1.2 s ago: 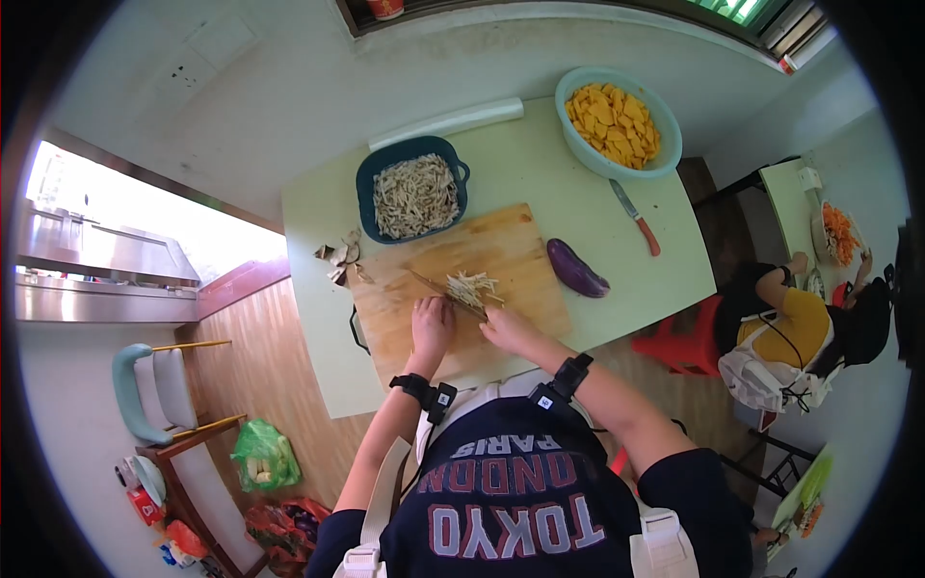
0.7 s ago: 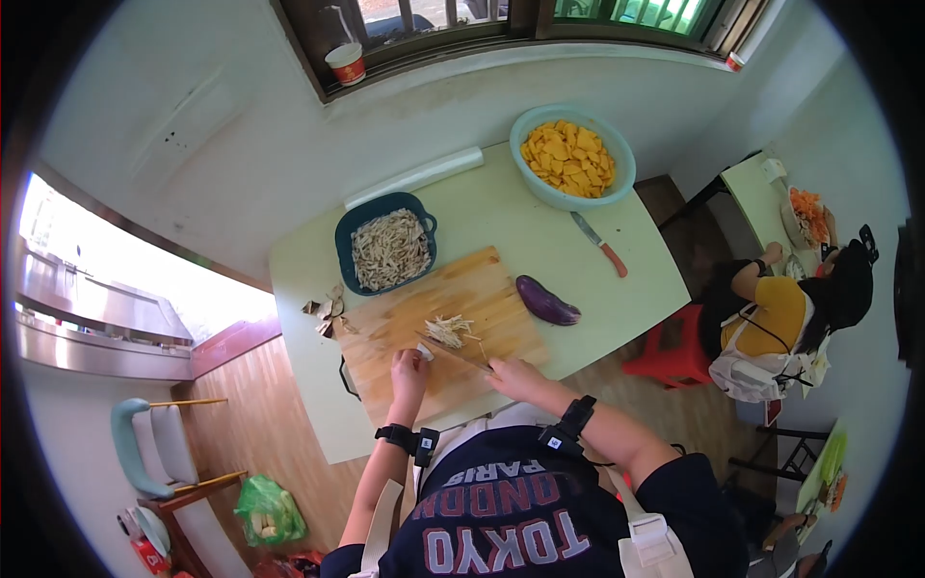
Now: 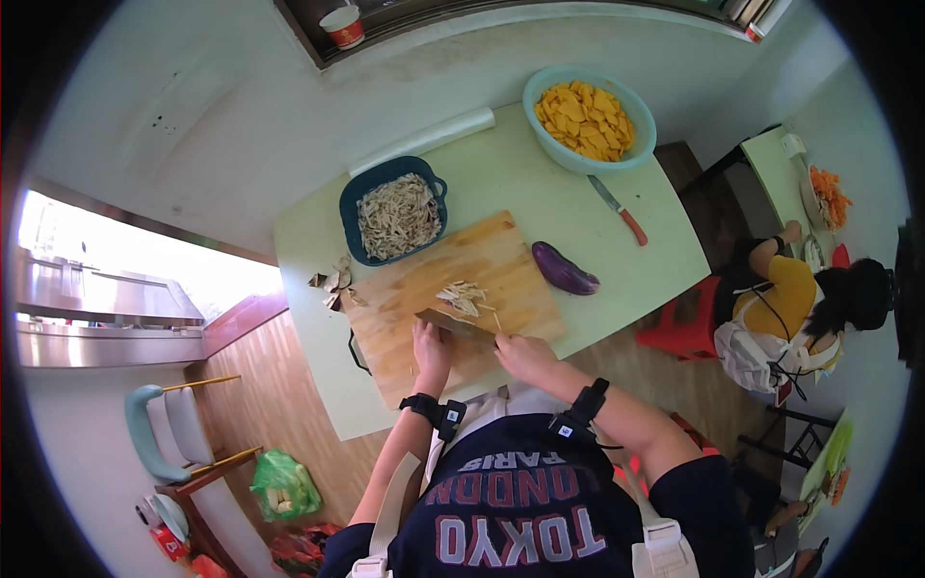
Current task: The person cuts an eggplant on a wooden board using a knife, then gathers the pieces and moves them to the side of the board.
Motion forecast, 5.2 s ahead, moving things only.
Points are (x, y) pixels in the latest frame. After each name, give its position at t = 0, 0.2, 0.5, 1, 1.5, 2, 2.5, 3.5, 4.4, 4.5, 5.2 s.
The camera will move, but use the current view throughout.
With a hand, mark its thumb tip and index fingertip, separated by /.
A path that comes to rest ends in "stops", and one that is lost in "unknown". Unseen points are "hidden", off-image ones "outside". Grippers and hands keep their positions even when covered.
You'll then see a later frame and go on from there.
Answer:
steel cleaver: (455, 324) (454, 326) (441, 305) (459, 328) (450, 314) (461, 329) (468, 322) (447, 315) (462, 322) (454, 319) (463, 324)
right hand: (498, 354)/(507, 347) (494, 357)/(503, 350) (478, 333)/(487, 326) (498, 356)/(507, 349) (486, 341)/(493, 335) (500, 357)/(506, 351) (501, 351)/(512, 344) (488, 344)/(497, 335) (503, 351)/(510, 342) (493, 347)/(502, 338) (503, 352)/(512, 342)

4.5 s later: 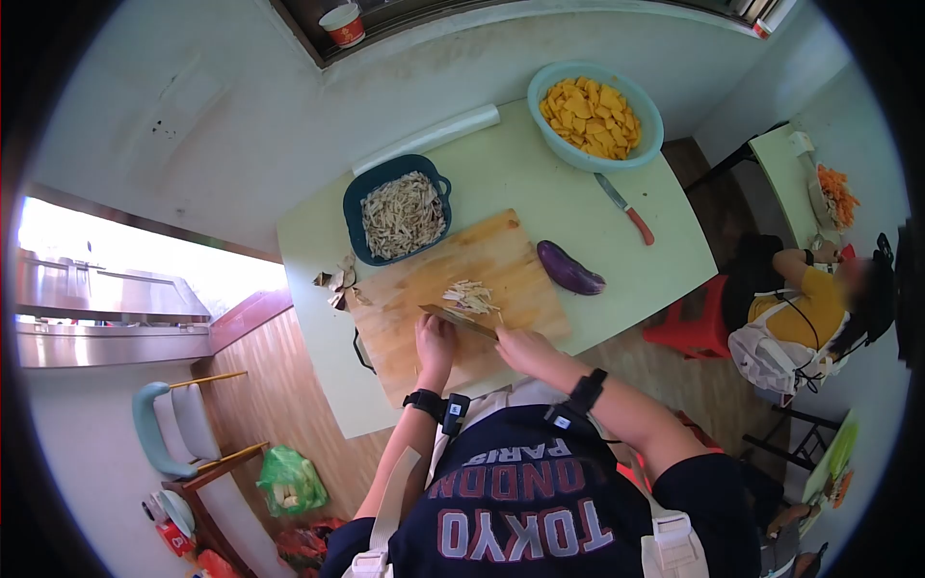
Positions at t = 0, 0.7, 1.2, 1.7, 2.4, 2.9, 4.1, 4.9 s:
steel cleaver: (458, 319) (467, 325) (453, 308) (450, 317) (461, 324) (458, 320) (504, 307) (538, 292)
left hand: (446, 324)/(445, 319) (446, 323)/(445, 320) (443, 324)/(442, 323) (445, 323)/(446, 320) (443, 322)/(444, 320) (445, 323)/(444, 322) (413, 299)/(412, 290) (470, 290)/(466, 278)
right hand: (497, 348)/(506, 339) (507, 354)/(516, 344) (490, 338)/(500, 327) (484, 345)/(493, 336) (488, 349)/(498, 340) (491, 349)/(501, 340) (551, 333)/(559, 319) (568, 320)/(575, 326)

